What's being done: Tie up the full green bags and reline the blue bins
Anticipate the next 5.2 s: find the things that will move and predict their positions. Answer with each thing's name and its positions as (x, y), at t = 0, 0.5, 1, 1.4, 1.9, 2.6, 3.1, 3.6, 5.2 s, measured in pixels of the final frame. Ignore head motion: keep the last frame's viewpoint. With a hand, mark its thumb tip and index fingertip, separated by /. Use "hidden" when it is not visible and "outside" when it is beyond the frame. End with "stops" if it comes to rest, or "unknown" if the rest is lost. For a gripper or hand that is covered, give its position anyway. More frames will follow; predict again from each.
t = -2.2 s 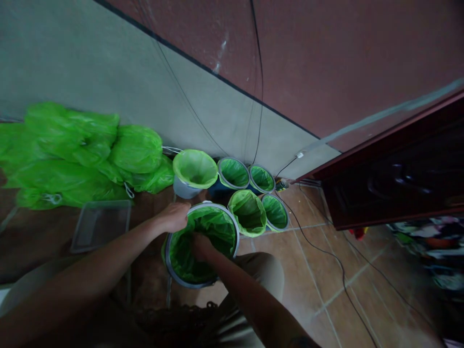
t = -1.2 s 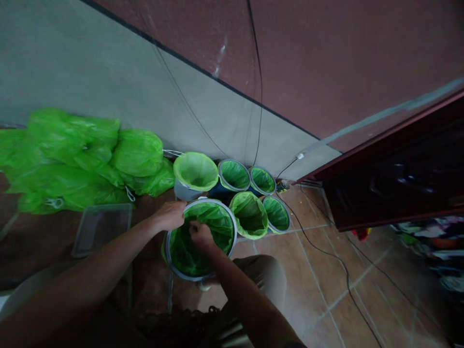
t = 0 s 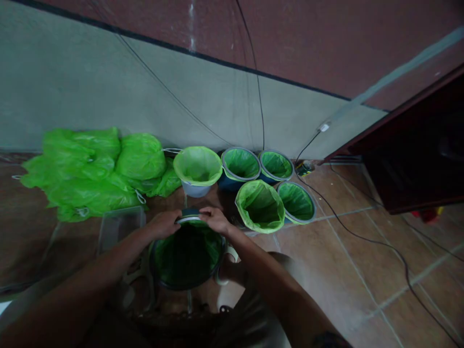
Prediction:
blue bin with grey rim and green liner: (188, 251) (192, 254) (190, 256) (186, 253) (192, 251) (188, 247) (188, 250) (192, 245) (192, 242)
left hand: (178, 227)/(181, 222) (191, 227)/(188, 231) (188, 222)/(187, 227) (186, 217)/(184, 224) (181, 220)/(178, 228) (182, 215)/(180, 220) (187, 218)/(183, 224) (176, 225)/(176, 220) (180, 219)/(179, 213)
right hand: (199, 219)/(198, 214) (204, 220)/(204, 217) (192, 225)/(194, 223) (196, 224)/(196, 224) (202, 222)/(202, 220) (214, 226)/(208, 223) (203, 220)/(201, 221) (212, 210)/(210, 216) (217, 218)/(216, 216)

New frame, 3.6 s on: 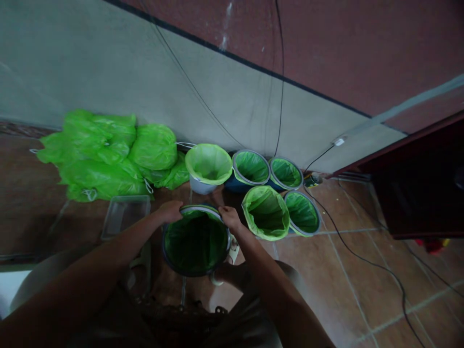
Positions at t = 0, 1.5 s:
right hand: (219, 209)/(216, 215) (222, 217)/(222, 215)

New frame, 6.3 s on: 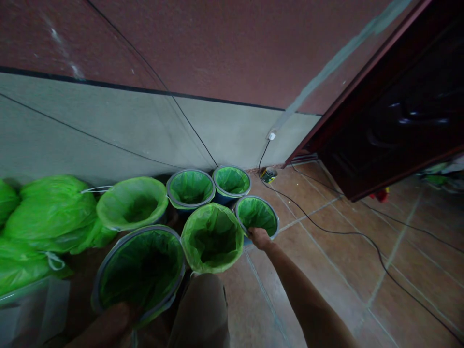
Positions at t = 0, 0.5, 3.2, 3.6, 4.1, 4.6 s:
right hand: (249, 236)/(248, 236) (254, 214)/(251, 211) (238, 193)/(237, 190) (226, 195)/(226, 195) stops

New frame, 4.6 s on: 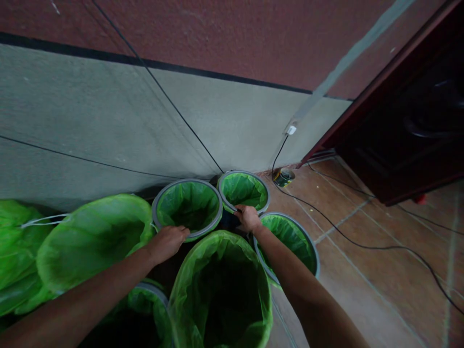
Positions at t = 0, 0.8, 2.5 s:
blue bin with grey rim and green liner: (127, 321) (127, 321) outside
left hand: (182, 238)/(184, 242) (162, 199)/(161, 199) outside
right hand: (235, 213)/(232, 211) (268, 201)/(268, 200) (153, 290)/(153, 282)

